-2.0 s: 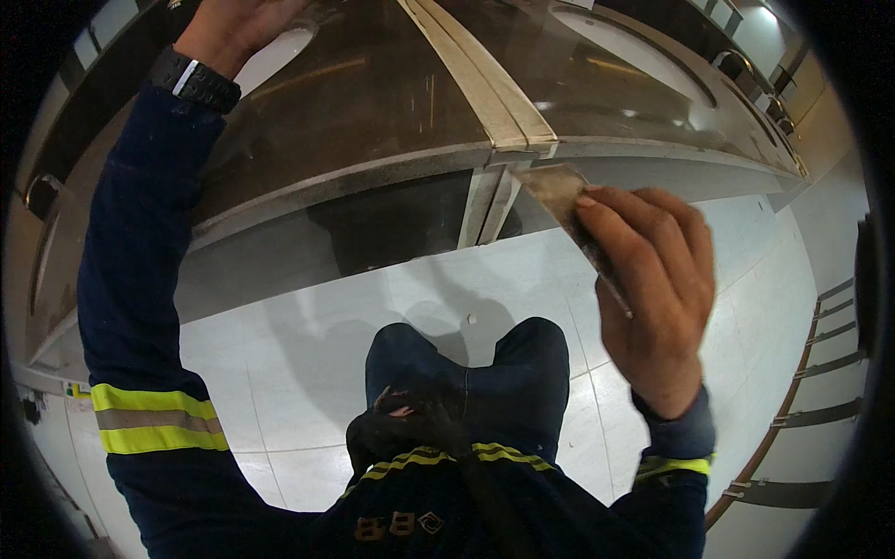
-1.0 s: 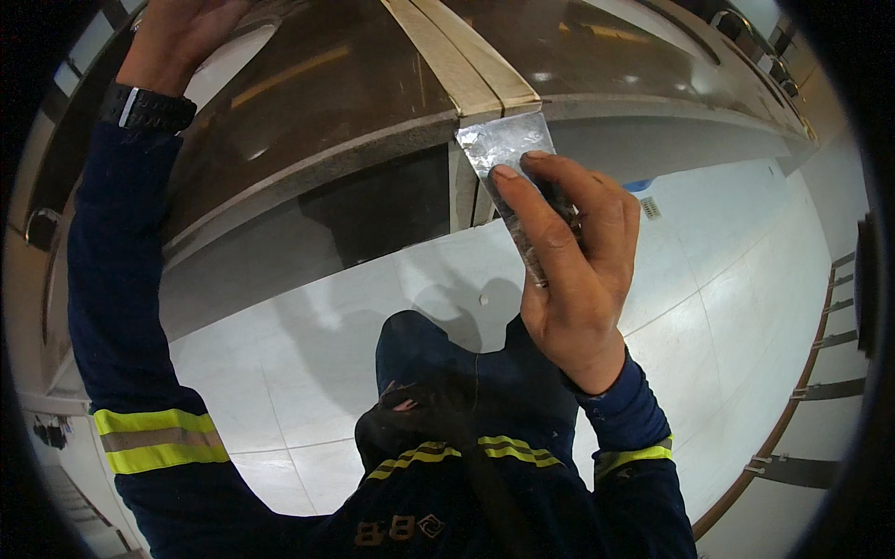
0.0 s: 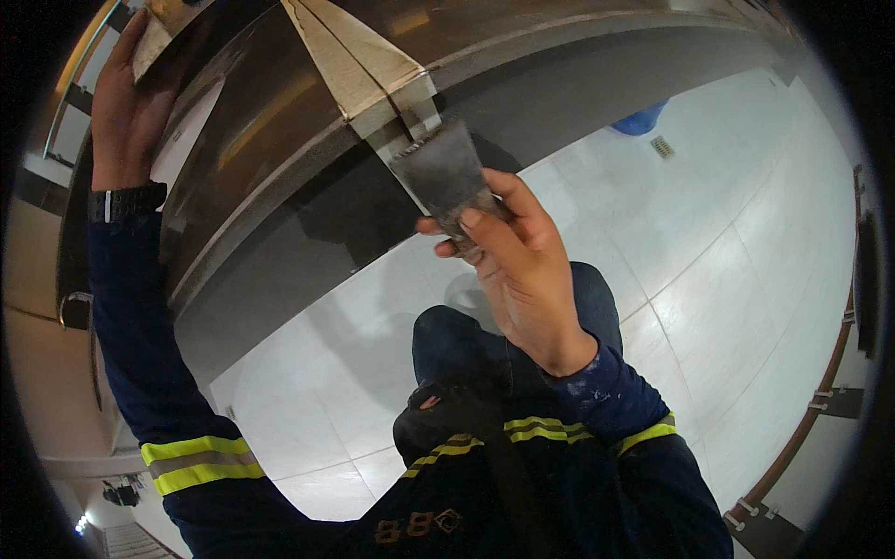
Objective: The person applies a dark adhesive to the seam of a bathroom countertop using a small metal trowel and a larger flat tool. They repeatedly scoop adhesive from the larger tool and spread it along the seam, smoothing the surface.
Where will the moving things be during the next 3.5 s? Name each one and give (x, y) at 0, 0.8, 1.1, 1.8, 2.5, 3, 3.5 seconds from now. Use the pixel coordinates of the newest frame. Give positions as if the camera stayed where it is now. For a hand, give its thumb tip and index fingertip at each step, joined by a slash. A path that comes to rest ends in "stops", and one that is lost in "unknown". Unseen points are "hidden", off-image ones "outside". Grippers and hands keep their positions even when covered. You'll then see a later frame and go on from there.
small metal trowel: (452, 186) (420, 166) (415, 168) (517, 189) (491, 169) (486, 185) (464, 131)
large flat scraper with taped handle: (171, 25) (167, 12) (160, 17) (185, 17) (164, 1) outside (128, 4)
left hand: (146, 29)/(166, 4) (137, 26)/(156, 7) (138, 37)/(152, 19) (139, 33)/(169, 11) unknown
right hand: (473, 208)/(457, 169) (431, 181)/(405, 160) (440, 203)/(411, 173) (550, 202)/(512, 177) (498, 218)/(502, 176) (489, 227)/(489, 186) (450, 178)/(448, 131)

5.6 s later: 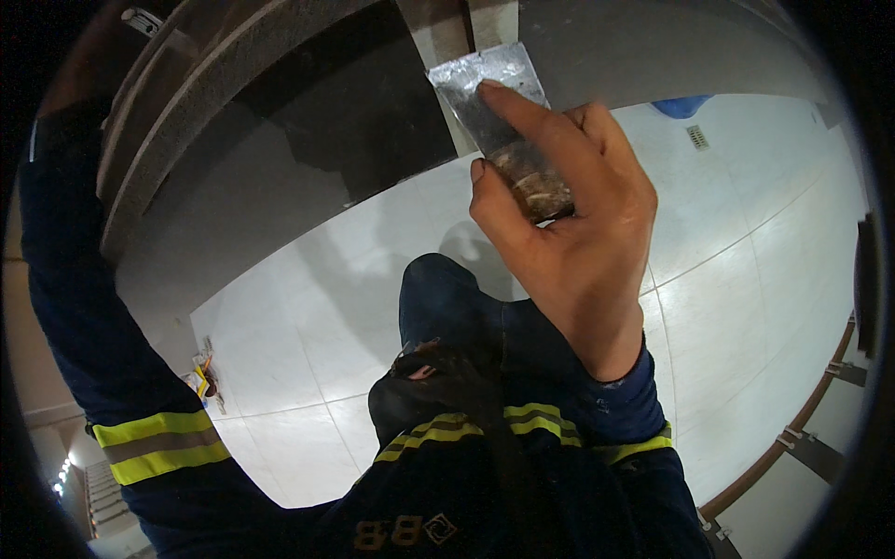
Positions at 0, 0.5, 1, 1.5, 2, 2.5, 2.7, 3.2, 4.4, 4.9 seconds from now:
small metal trowel: (503, 126) (502, 174) (507, 214) (520, 306) hidden hidden hidden hidden hidden hidden
right hand: (501, 176)/(500, 104) (497, 216)/(498, 159) (504, 240)/(507, 204) (531, 337)/(519, 300) unknown

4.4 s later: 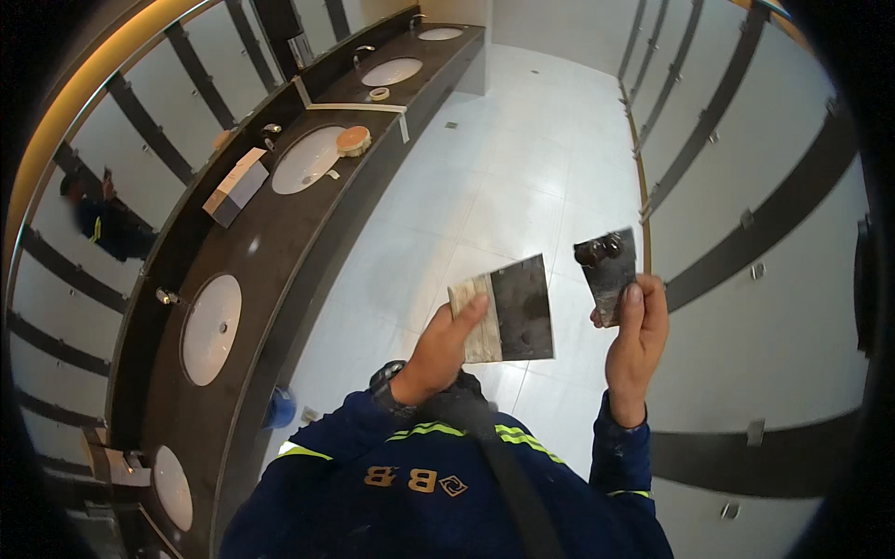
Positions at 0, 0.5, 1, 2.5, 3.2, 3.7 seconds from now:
small metal trowel: (608, 274) (531, 122) (491, 37) (313, 110) stops
large flat scraper with taped handle: (503, 313) (498, 129) (449, 56) (434, 103) (438, 102) (442, 105)
left hand: (485, 303)/(503, 300) (479, 118)/(499, 120) (442, 54)/(443, 53) (437, 100)/(432, 103) (442, 98)/(437, 103) (446, 100)/(441, 109)
right hand: (621, 287)/(606, 289) (542, 145)/(524, 115) (507, 42)/(487, 33) (319, 104)/(312, 108) stops

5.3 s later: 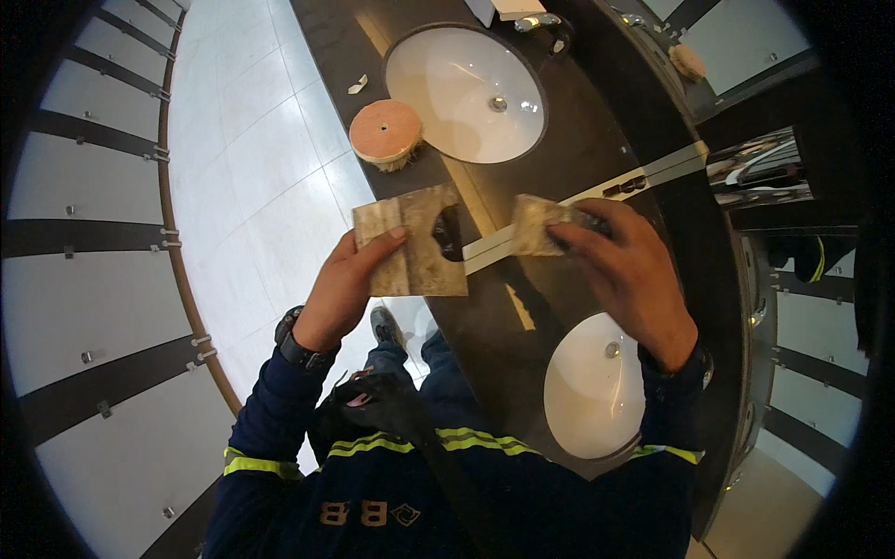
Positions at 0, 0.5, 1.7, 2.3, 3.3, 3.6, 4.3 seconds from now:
small metal trowel: (552, 226) (541, 235) (589, 222) (538, 228) (559, 233) (558, 236) (522, 249)
large flat scraper with taped handle: (411, 245) (402, 240) (304, 279) (353, 262) (315, 269) (309, 271) (306, 277)
left hand: (394, 234)/(396, 232) (379, 233)/(387, 226) (279, 275)/(289, 270) (342, 278)/(341, 257) (305, 279)/(296, 263) (285, 270)/(291, 264) (287, 281)/(290, 271)
right hand: (589, 258)/(569, 224) (572, 253)/(558, 233) (596, 240)/(597, 221) (560, 257)/(553, 227) (565, 256)/(568, 234) (563, 259)/(566, 239) (525, 274)/(528, 254)

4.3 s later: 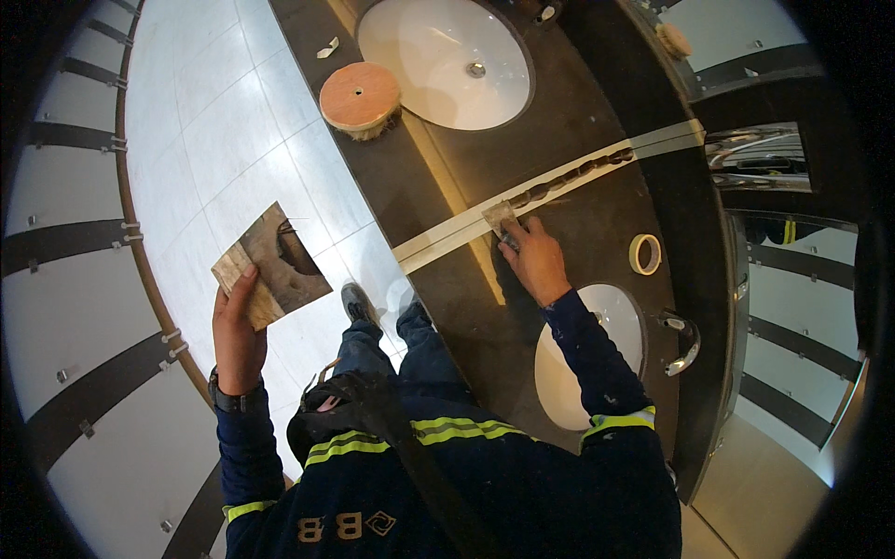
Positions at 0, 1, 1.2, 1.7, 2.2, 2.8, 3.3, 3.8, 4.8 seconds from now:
small metal trowel: (503, 221) (254, 305) (170, 323) (236, 376) (141, 424) (117, 470) (135, 423) (555, 200) (635, 151)
large flat scraper with taped handle: (271, 267) (178, 317) (121, 343) (67, 344) (102, 407) (71, 383) (143, 341) (172, 245) (168, 302)
left hand: (250, 275)/(252, 261) (137, 320)/(162, 268) (90, 346)/(109, 295) (59, 366)/(62, 307) (115, 436)/(127, 422) (42, 363)/(68, 363) (110, 334)/(131, 303) (141, 272)/(163, 213) (163, 315)/(168, 301)
right hand: (508, 247)/(510, 226) (263, 374)/(242, 286) (216, 375)/(159, 335) (256, 413)/(255, 377) (152, 454)/(159, 431) (112, 469)/(110, 457) (171, 451)/(117, 420) (575, 226)/(582, 204) (640, 154)/(640, 152)

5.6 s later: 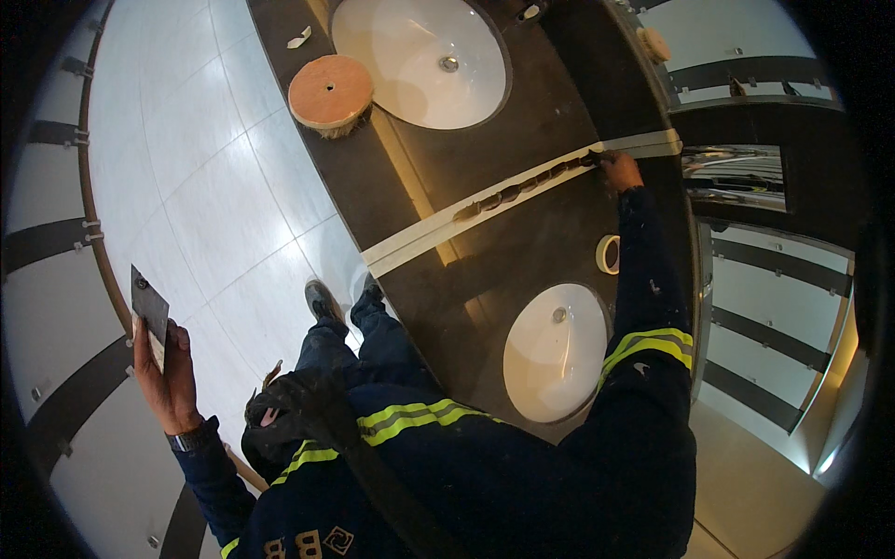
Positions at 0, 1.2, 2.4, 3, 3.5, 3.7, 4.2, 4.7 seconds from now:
small metal trowel: (600, 159) (566, 172) (526, 190) (501, 202) (484, 211) (489, 182) (613, 428) (524, 273)
large flat scraper with taped handle: (150, 312) (133, 332) (119, 346) (115, 348) (112, 322) (132, 290) (309, 305) (278, 326)
left hand: (141, 329)/(147, 315) (123, 347)/(128, 331) (112, 361)/(115, 344) (109, 361)/(112, 346) (102, 338)/(106, 311) (113, 313)/(122, 272) (252, 319)/(295, 257) (247, 402)/(231, 310)
right hand: (605, 159)/(603, 154) (570, 174)/(574, 168) (533, 193)/(533, 184) (509, 206)/(509, 196) (496, 210)/(496, 199) (504, 199)/(504, 178) (583, 425)/(594, 406) (532, 265)/(519, 229)

